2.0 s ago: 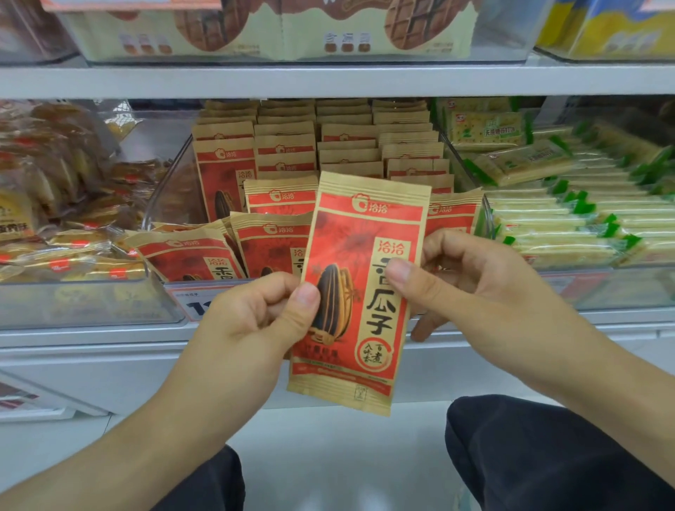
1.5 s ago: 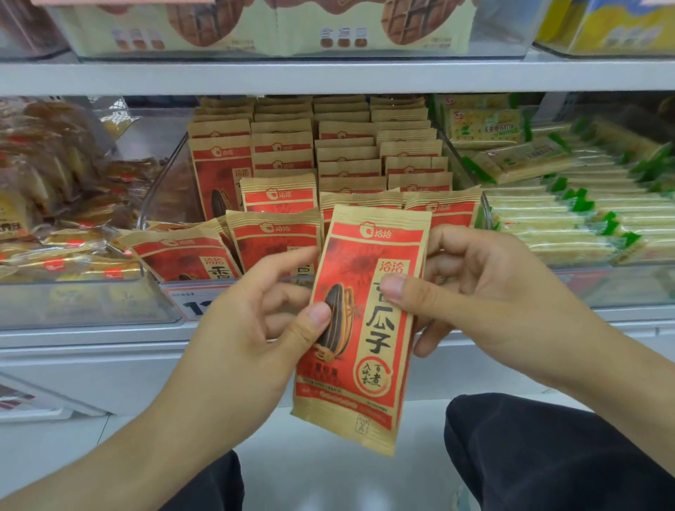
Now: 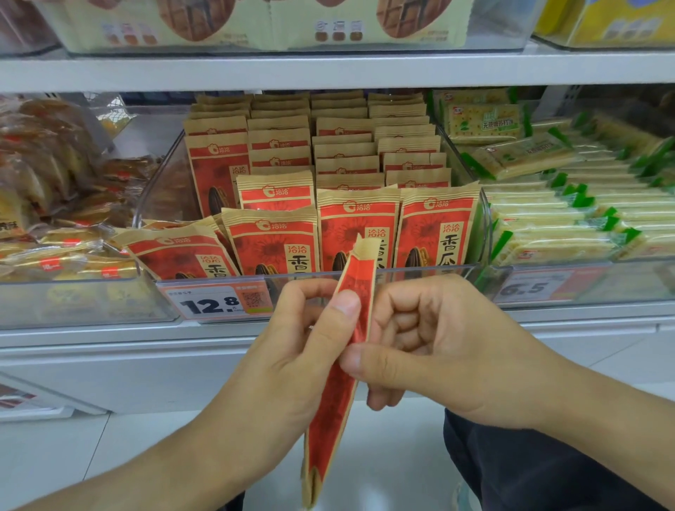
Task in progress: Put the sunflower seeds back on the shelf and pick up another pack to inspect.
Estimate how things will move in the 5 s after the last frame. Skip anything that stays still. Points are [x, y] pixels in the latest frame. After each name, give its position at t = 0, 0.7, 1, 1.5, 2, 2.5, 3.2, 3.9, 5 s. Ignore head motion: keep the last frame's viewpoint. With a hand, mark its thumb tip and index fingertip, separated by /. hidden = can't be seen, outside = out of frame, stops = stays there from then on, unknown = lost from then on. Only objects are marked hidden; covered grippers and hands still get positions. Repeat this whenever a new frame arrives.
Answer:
red and tan sunflower seed pack: [340, 369] [399, 334] [395, 314] [377, 272] [381, 280] [348, 289] [360, 302] [354, 380] [335, 418]
left hand: [354, 315]/[358, 284] [414, 426]/[379, 290] [393, 414]/[381, 313] [371, 400]/[344, 343] [378, 397]/[369, 389] [389, 411]/[397, 385] [364, 406]/[383, 374] [318, 300]/[332, 295] [348, 321]/[338, 297]
right hand: [337, 359]/[364, 358] [395, 288]/[426, 324] [389, 271]/[424, 308] [381, 363]/[399, 303] [397, 370]/[402, 309] [374, 383]/[390, 335] [400, 292]/[384, 261] [383, 307]/[365, 338] [359, 329]/[369, 376]

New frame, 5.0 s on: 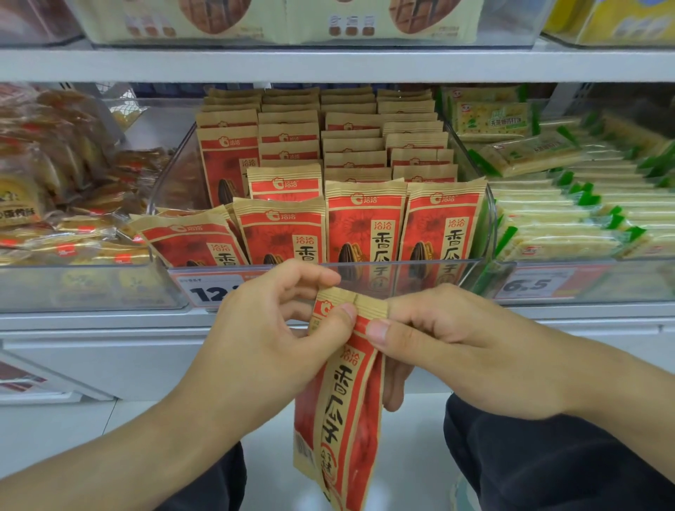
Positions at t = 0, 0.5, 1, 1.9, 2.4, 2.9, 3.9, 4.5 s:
red and tan sunflower seed pack: [340, 400] [356, 396] [379, 376] [385, 303] [380, 305] [377, 305] [181, 109] [75, 184]
left hand: [354, 309]/[344, 286] [347, 309]/[352, 274] [379, 366]/[357, 238] [389, 387]/[342, 222] [379, 384]/[348, 232] [411, 390]/[357, 226] [154, 202]/[151, 157] [187, 242]/[182, 209]
right hand: [364, 315]/[373, 363] [381, 301]/[383, 350] [396, 268]/[391, 320] [399, 297]/[383, 263] [389, 343]/[363, 272] [389, 336]/[366, 272] [346, 140]/[330, 84] [178, 150]/[174, 140]

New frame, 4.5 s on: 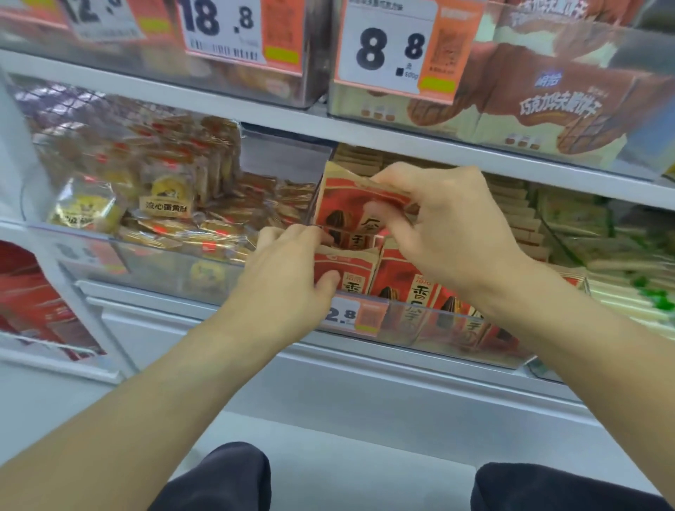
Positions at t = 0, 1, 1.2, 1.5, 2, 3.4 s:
red and tan sunflower seed pack: [356, 219] [357, 231] [356, 241] stops
red and tan sunflower seed pack: [352, 209] [352, 209] [352, 209] [352, 204] [350, 215] [467, 328]
left hand: [335, 266]/[330, 237] [367, 251]/[350, 198] [368, 259]/[349, 212] [365, 258]/[347, 221] [357, 248]/[331, 203] [451, 246]/[446, 291]
right hand: [372, 199]/[368, 191] [362, 191]/[366, 203] [377, 203]/[379, 184] [368, 188]/[372, 182] [374, 199]/[378, 201] [506, 345]/[477, 311]

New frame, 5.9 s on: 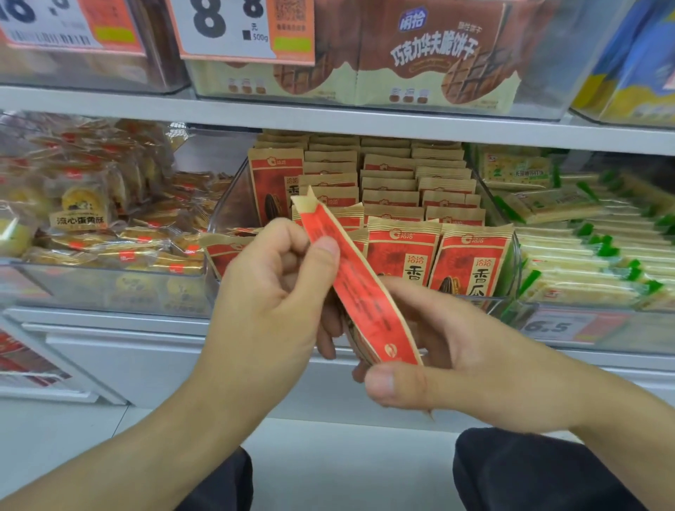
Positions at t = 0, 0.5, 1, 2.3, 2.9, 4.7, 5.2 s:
red and tan sunflower seed pack: [359, 300] [383, 257] [396, 254] [377, 249] [385, 296] [356, 355] [334, 316]
left hand: [339, 234]/[334, 264] [384, 273]/[361, 286] [411, 341]/[376, 292] [390, 307]/[369, 268] [352, 299]/[366, 308] unknown
right hand: [362, 383]/[335, 278] [404, 392]/[365, 244] [416, 365]/[375, 232] [381, 368]/[409, 207] [421, 289]/[406, 269] [389, 289]/[378, 298] [338, 383]/[347, 279]

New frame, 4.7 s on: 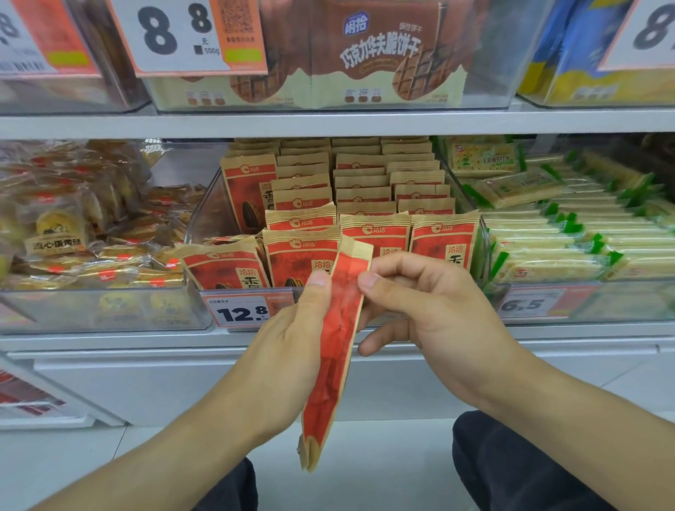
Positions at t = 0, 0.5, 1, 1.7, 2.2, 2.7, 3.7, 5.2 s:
red and tan sunflower seed pack: [333, 348] [308, 312] [316, 232] [325, 246] [343, 317] [342, 352] [325, 331] [367, 268]
right hand: [360, 281]/[350, 291] [314, 375]/[318, 276] [357, 318]/[339, 254] [359, 334]/[361, 239] [378, 268]/[372, 274] [365, 304]/[362, 305] [359, 330]/[342, 281] [381, 293]/[415, 281]

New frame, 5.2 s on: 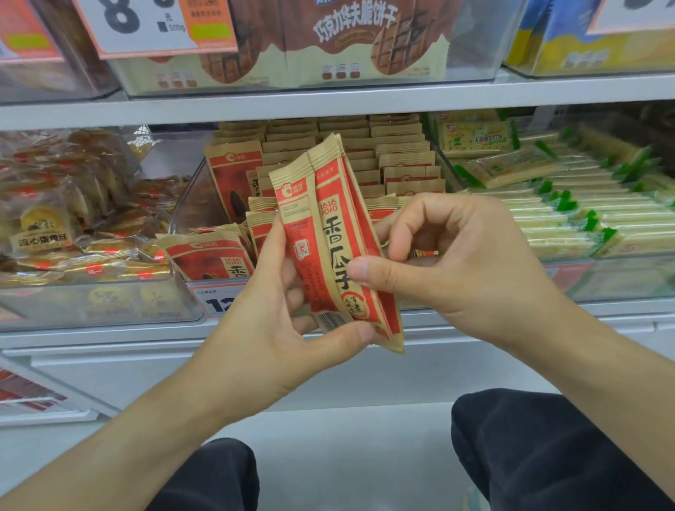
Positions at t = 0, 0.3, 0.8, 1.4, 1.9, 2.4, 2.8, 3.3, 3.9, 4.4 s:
red and tan sunflower seed pack: [335, 248] [333, 304] [285, 314] [151, 197] [184, 208] [222, 205] [208, 221] stops
red and tan sunflower seed pack: [234, 182] [234, 182] [234, 182] [234, 182] [234, 182] [234, 182] [234, 182] [234, 182] [232, 178] [201, 191]
left hand: [374, 332]/[322, 198] [354, 376]/[363, 224] [316, 334]/[370, 284] [204, 233]/[181, 190] [214, 248]/[162, 176] [216, 233]/[197, 195] [197, 211]/[206, 193] [204, 221]/[222, 205] [212, 218]/[215, 212] [172, 199]/[162, 179]
right hand: [359, 275]/[396, 262] [348, 272]/[359, 233] [336, 306]/[309, 268] [251, 173]/[216, 158] [232, 188]/[217, 184] [246, 192]/[246, 188] [211, 209]/[230, 217] [247, 156]/[240, 149] [253, 160]/[241, 167] [220, 166]/[219, 160]

